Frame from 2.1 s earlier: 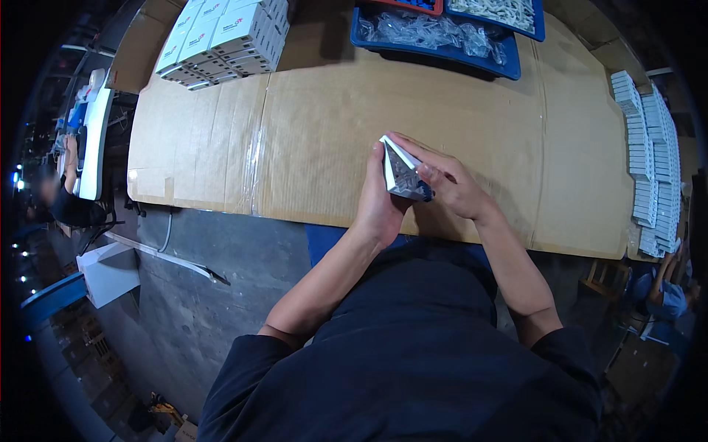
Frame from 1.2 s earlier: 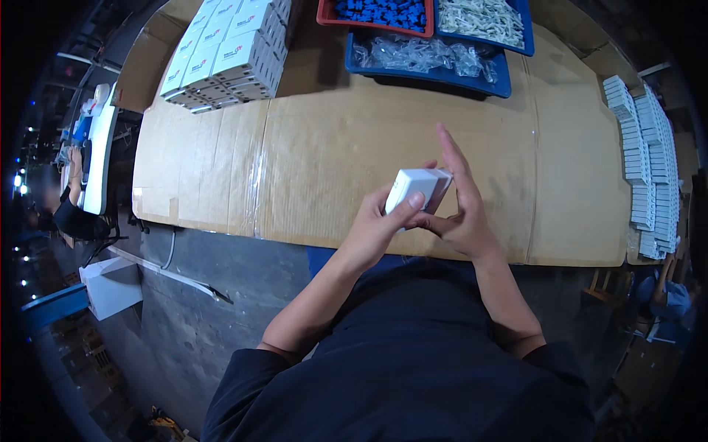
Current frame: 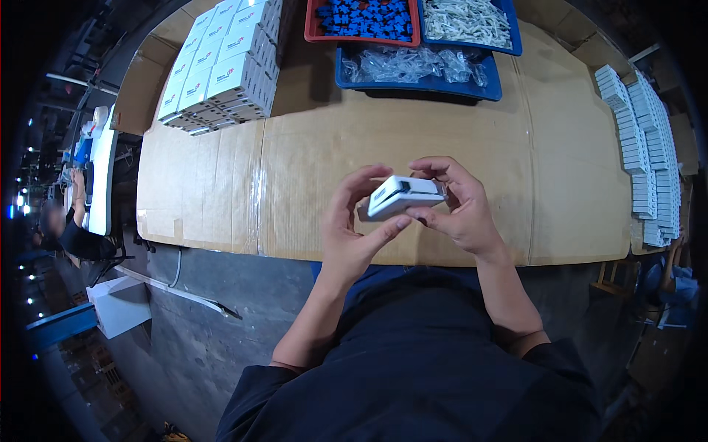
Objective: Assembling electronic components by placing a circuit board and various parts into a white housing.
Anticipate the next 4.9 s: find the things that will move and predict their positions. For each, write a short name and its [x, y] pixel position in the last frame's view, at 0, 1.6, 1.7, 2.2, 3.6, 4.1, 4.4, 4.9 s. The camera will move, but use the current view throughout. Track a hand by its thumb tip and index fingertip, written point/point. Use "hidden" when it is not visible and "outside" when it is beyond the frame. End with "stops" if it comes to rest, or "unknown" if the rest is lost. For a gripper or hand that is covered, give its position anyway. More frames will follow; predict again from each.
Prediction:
white square plastic housing: [405, 198] [405, 215] [405, 214] [405, 211] [403, 208] [403, 175] [429, 170] [465, 173]
right hand: [411, 212]/[416, 168] [413, 233]/[415, 200] [413, 233]/[415, 200] [415, 226]/[417, 197] [419, 218]/[418, 192] [440, 178]/[439, 142] [408, 198]/[432, 151] [462, 186]/[466, 141]

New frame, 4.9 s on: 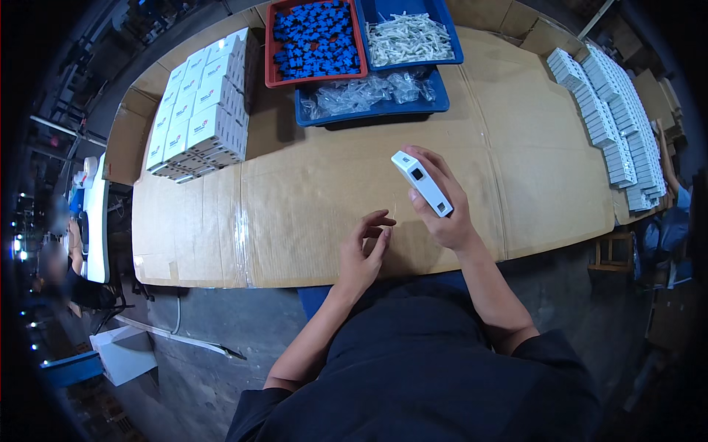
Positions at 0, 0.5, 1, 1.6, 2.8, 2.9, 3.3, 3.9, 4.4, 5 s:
white square plastic housing: [423, 183] [435, 188] [441, 211] [547, 207] [624, 194] [621, 192] [615, 193] hidden hidden hidden
left hand: [389, 232]/[386, 212] [390, 242]/[390, 227] [381, 253]/[382, 241] [361, 250]/[362, 239] [413, 254]/[420, 243] [412, 255]/[420, 243] [420, 253]/[427, 242] [438, 246]/[439, 238] [381, 246]/[383, 233] [265, 268]/[261, 262]
right hand: [415, 195]/[410, 153] [447, 181]/[435, 174] [453, 217]/[441, 209] [565, 217]/[558, 212] [637, 192]/[633, 194] [636, 191]/[629, 189] [638, 198]/[635, 196] [557, 216]/[559, 206] [436, 242]/[432, 238] [311, 186]/[308, 175]

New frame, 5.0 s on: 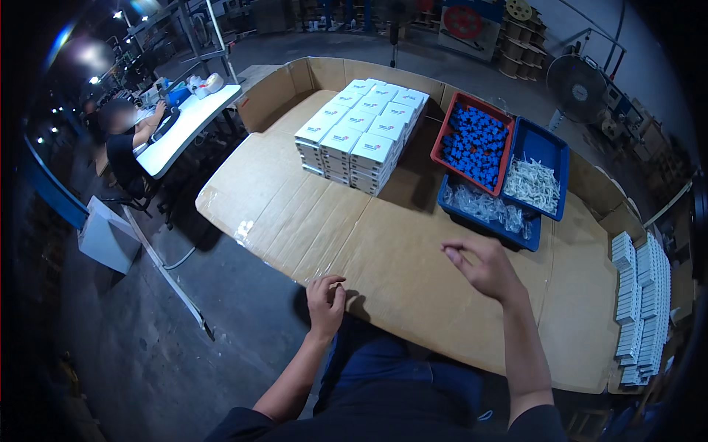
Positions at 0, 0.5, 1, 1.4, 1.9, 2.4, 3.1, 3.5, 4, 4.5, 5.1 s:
white square plastic housing: hidden hidden hidden hidden hidden [380, 79] [426, 77] [505, 236] [479, 302] [486, 296] [480, 300]
left hand: [340, 287]/[340, 280] [447, 324]/[441, 338] [465, 380]/[458, 392] [486, 354]/[486, 366] [484, 343]/[482, 356] [476, 336]/[469, 348] [455, 354]/[451, 372] [467, 252]/[491, 299] [465, 290]/[476, 298] [477, 295]/[486, 308] [479, 291]/[485, 304]
right hand: [449, 252]/[448, 243] [407, 98]/[406, 94] [390, 76]/[385, 70] [385, 88]/[368, 78] [387, 82]/[370, 82] [388, 70]/[377, 68] [443, 80]/[440, 63] [508, 237]/[525, 201] [475, 310]/[498, 274] [479, 312]/[500, 281] [476, 315]/[491, 284]

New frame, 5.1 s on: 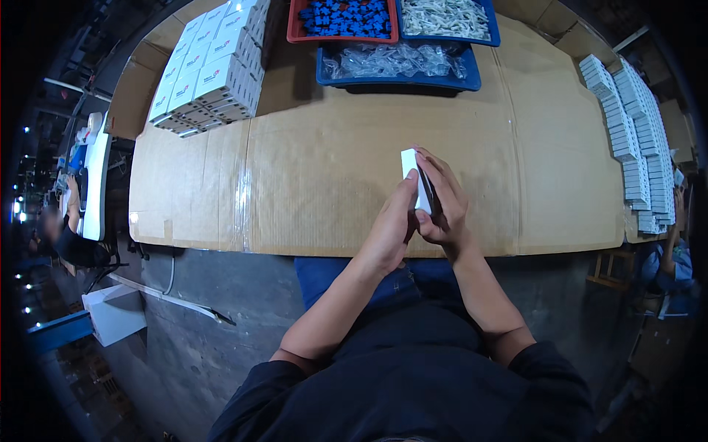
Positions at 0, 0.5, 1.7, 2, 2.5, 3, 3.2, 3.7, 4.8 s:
white square plastic housing: [417, 181] [413, 184] [417, 188] [416, 186] [416, 187] [404, 180] [403, 180] [403, 180] [411, 186]
left hand: [408, 170]/[431, 181] [409, 176]/[425, 179] [414, 180]/[427, 184] [413, 178]/[426, 184] [412, 179]/[423, 181] [407, 176]/[385, 143] [409, 177]/[389, 143] [407, 183]/[393, 150] [426, 213]/[387, 152]
right hand: [416, 206]/[422, 155] [421, 212]/[419, 157] [434, 215]/[422, 164] [433, 213]/[421, 163] [434, 211]/[419, 164] [415, 206]/[415, 165] [410, 206]/[415, 167] [415, 207]/[410, 173] [437, 176]/[410, 172]

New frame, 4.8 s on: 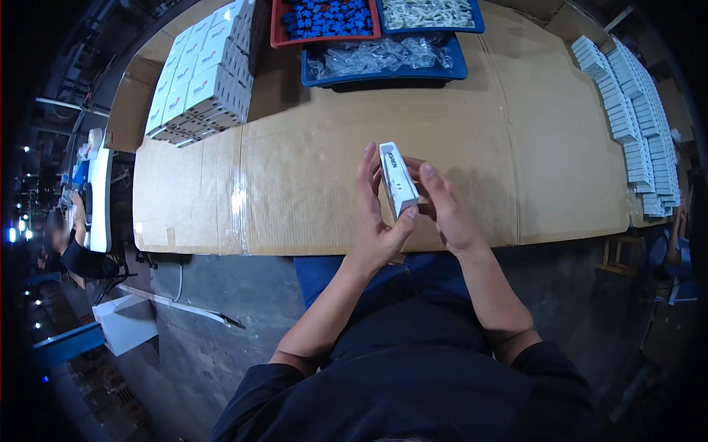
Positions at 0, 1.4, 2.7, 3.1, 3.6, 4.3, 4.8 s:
white square plastic housing: [398, 180] [414, 204] [415, 199] [382, 172] [380, 165] [379, 175] [399, 173]
left hand: [413, 206]/[372, 147] [410, 225]/[408, 173] [397, 197]/[430, 189] [381, 173]/[373, 148] [378, 164]/[390, 157] [377, 174]/[390, 168] [413, 206]/[371, 138]
right hand: [423, 168]/[398, 166] [423, 216]/[415, 186] [421, 247]/[421, 173] [407, 198]/[403, 151] [401, 186]/[392, 159] [402, 190]/[394, 161] [416, 170]/[398, 162]

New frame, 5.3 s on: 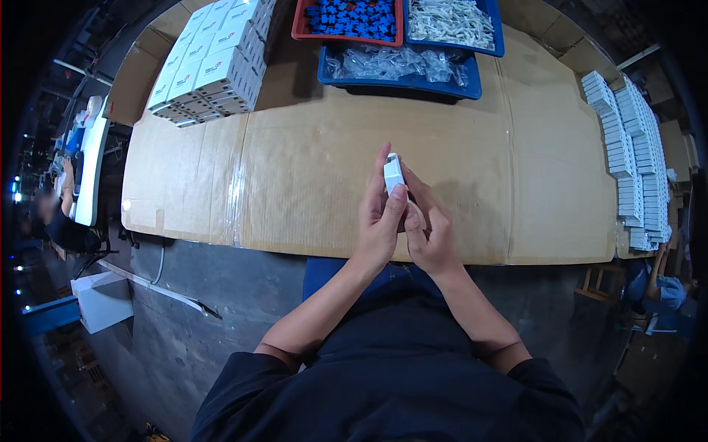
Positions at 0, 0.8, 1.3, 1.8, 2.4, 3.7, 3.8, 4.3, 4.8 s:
white square plastic housing: [395, 181] [412, 205] [410, 203] [393, 204] [393, 209] [421, 182] [414, 182] [393, 192] [392, 193]
left hand: [399, 185]/[389, 152] [427, 236]/[409, 164] [427, 232]/[402, 162] [393, 234]/[384, 170] [382, 227]/[389, 177] [403, 198]/[412, 178] [419, 205]/[405, 167] [383, 183]/[397, 173] [387, 184]/[398, 179]
right hand: [403, 207]/[407, 169] [427, 186]/[393, 192] [435, 186]/[409, 186] [395, 212]/[396, 182] [404, 213]/[395, 190] [433, 216]/[423, 166] [447, 198]/[417, 162] [408, 217]/[408, 185] [411, 211]/[407, 187]

